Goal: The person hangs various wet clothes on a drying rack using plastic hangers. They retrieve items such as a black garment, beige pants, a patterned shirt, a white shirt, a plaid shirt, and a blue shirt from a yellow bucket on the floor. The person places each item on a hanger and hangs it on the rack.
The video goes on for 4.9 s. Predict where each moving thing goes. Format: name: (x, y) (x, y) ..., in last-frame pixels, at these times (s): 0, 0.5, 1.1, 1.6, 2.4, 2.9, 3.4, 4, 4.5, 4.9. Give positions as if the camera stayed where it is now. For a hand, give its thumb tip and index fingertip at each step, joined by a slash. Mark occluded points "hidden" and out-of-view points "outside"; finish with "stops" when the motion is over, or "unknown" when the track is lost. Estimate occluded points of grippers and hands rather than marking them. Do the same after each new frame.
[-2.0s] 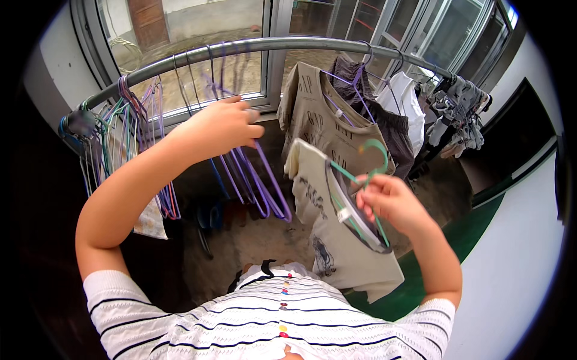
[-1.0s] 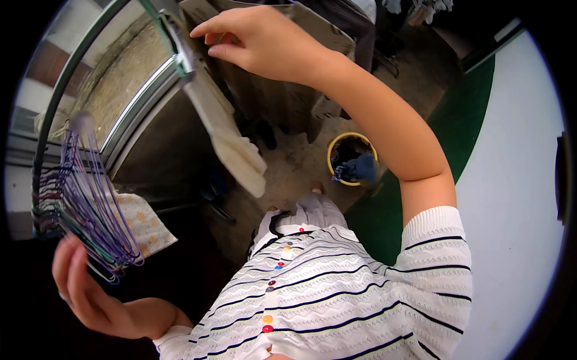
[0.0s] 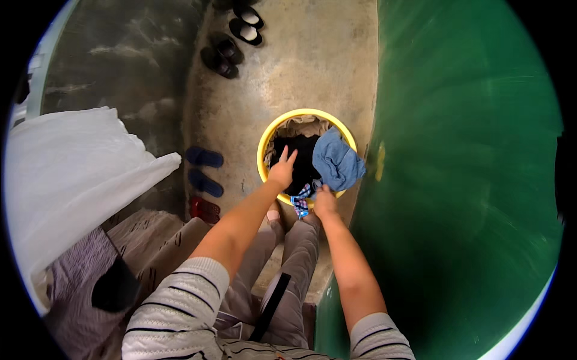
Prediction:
black garment: (298, 160) (293, 156) hidden hidden outside outside outside outside outside outside
blue garment: (337, 160) outside stops
left hand: (291, 172)/(296, 151) (306, 200)/(303, 185) unknown
right hand: (318, 198)/(318, 189) (344, 195)/(332, 193) unknown

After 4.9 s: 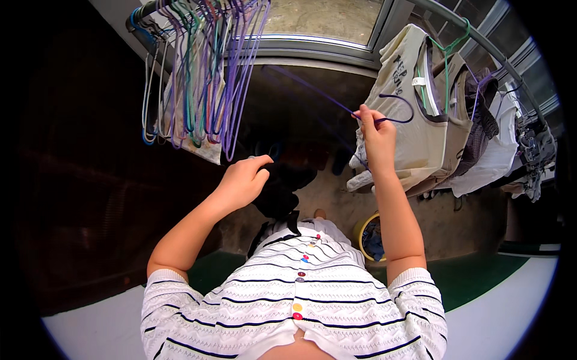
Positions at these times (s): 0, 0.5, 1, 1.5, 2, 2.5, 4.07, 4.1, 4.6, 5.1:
black garment: (281, 189) (292, 184) (287, 178) (292, 172) (307, 175) (341, 171) (286, 83) stops
dark purple hanger: (338, 108) (332, 139) (317, 154) (326, 153) (320, 158) (340, 137) hidden hidden hidden hidden
beige pants: hidden hidden hidden hidden hidden hidden (396, 227) (396, 227) (394, 225) (418, 235)
left hand: (265, 171)/(270, 163) (260, 167)/(279, 157) (235, 186)/(257, 172) (233, 173)/(251, 164) (271, 165)/(270, 155) (285, 144)/(287, 143) (351, 210)/(350, 213) (358, 217)/(357, 219) (382, 234)/(392, 231) (398, 236)/(397, 235)
right hand: (360, 110)/(356, 116) (350, 131)/(345, 144) (344, 126)/(351, 137) (365, 130)/(372, 139) (337, 161)/(337, 159) (357, 132)/(356, 122) (360, 227)/(362, 222) (363, 231)/(366, 226) (358, 248)/(365, 247) (371, 247)/(364, 248)

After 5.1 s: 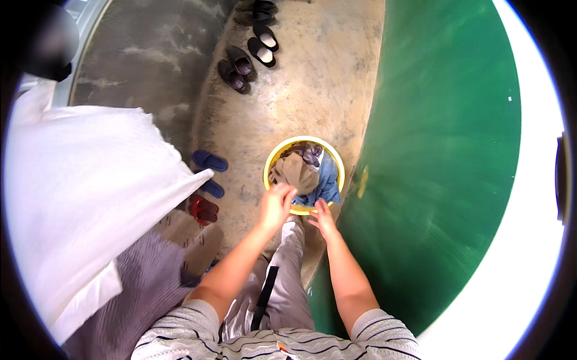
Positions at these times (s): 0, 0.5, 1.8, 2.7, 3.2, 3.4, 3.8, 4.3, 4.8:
beige pants: (293, 173) (259, 330) outside outside outside outside outside outside outside
left hand: (295, 192)/(293, 192) outside outside/(165, 355) unknown
right hand: (316, 200)/(319, 199) (322, 222)/(292, 203) unknown

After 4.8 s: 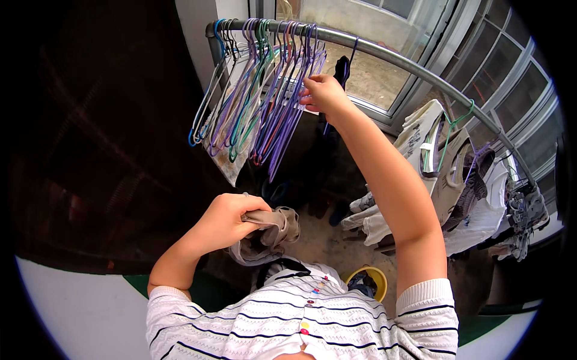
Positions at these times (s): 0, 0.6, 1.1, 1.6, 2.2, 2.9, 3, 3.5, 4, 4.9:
beige pants: (269, 232) (305, 244) (355, 243) (384, 226) (377, 216) (379, 197) (378, 198) (379, 218) (373, 224) (422, 195)
light purple hanger: (298, 112) (368, 161) (385, 209) (426, 203) (434, 208) (431, 212) (416, 215) (402, 221) (415, 231) (479, 189)
left hand: (265, 223)/(267, 214) (301, 228)/(311, 221) (338, 223)/(355, 220) (377, 196)/(393, 190) (379, 184)/(400, 184) (401, 152)/(408, 155) (402, 153)/(409, 156) (388, 200)/(405, 197) (348, 194)/(374, 189) (400, 176)/(398, 170)
right hand: (301, 81)/(303, 82) (400, 167)/(376, 158) (397, 247)/(396, 260) (418, 215)/(419, 221) (430, 213)/(431, 221) (414, 209)/(421, 196) (399, 212)/(404, 204) (406, 210)/(418, 210) (419, 229)/(433, 225) (462, 201)/(481, 213)

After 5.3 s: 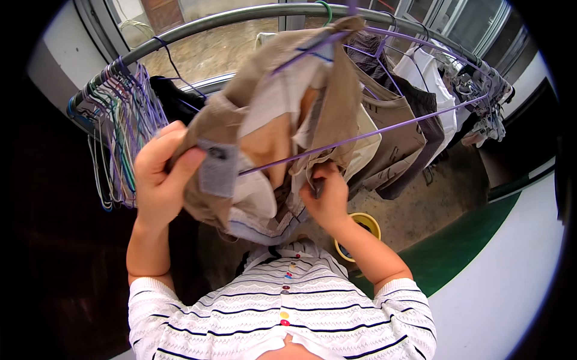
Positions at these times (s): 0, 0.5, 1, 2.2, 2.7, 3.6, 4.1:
beige pants: (275, 144) (258, 196) (249, 214) (215, 204) (243, 137) hidden hidden
light purple hanger: (361, 90) (249, 176) (233, 192) (208, 128) (225, 94) hidden hidden
purple patterned garment: hidden hidden hidden hidden hidden (373, 228) (357, 230)
left hand: (204, 152)/(201, 145) (120, 205)/(116, 200) (109, 253)/(108, 238) (131, 236)/(144, 232) (226, 159)/(226, 153) (358, 239)/(361, 241) (359, 233)/(355, 227)
right hand: (304, 183)/(314, 172) (400, 153)/(397, 142) (371, 134)/(373, 126) (370, 99)/(373, 67) (342, 127)/(333, 100) (345, 249)/(350, 245) (359, 244)/(358, 249)

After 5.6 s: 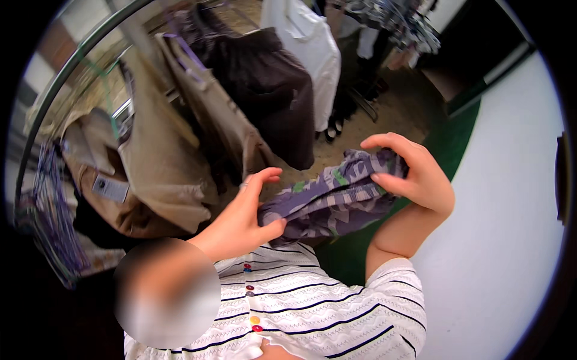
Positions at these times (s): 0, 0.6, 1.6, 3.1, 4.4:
purple patterned garment: (334, 198) (143, 255) (112, 302) (111, 299) (131, 284)
teal hanger: hidden hidden (43, 260) (49, 239) (140, 250)
left hand: (278, 221)/(281, 172) (88, 297)/(94, 285) (91, 327)/(90, 317) (106, 304)/(108, 299) (137, 288)/(137, 280)
right hand: (378, 175)/(371, 145) (223, 145)/(179, 164) (140, 276)/(134, 277) (43, 222)/(49, 216) (139, 210)/(148, 220)

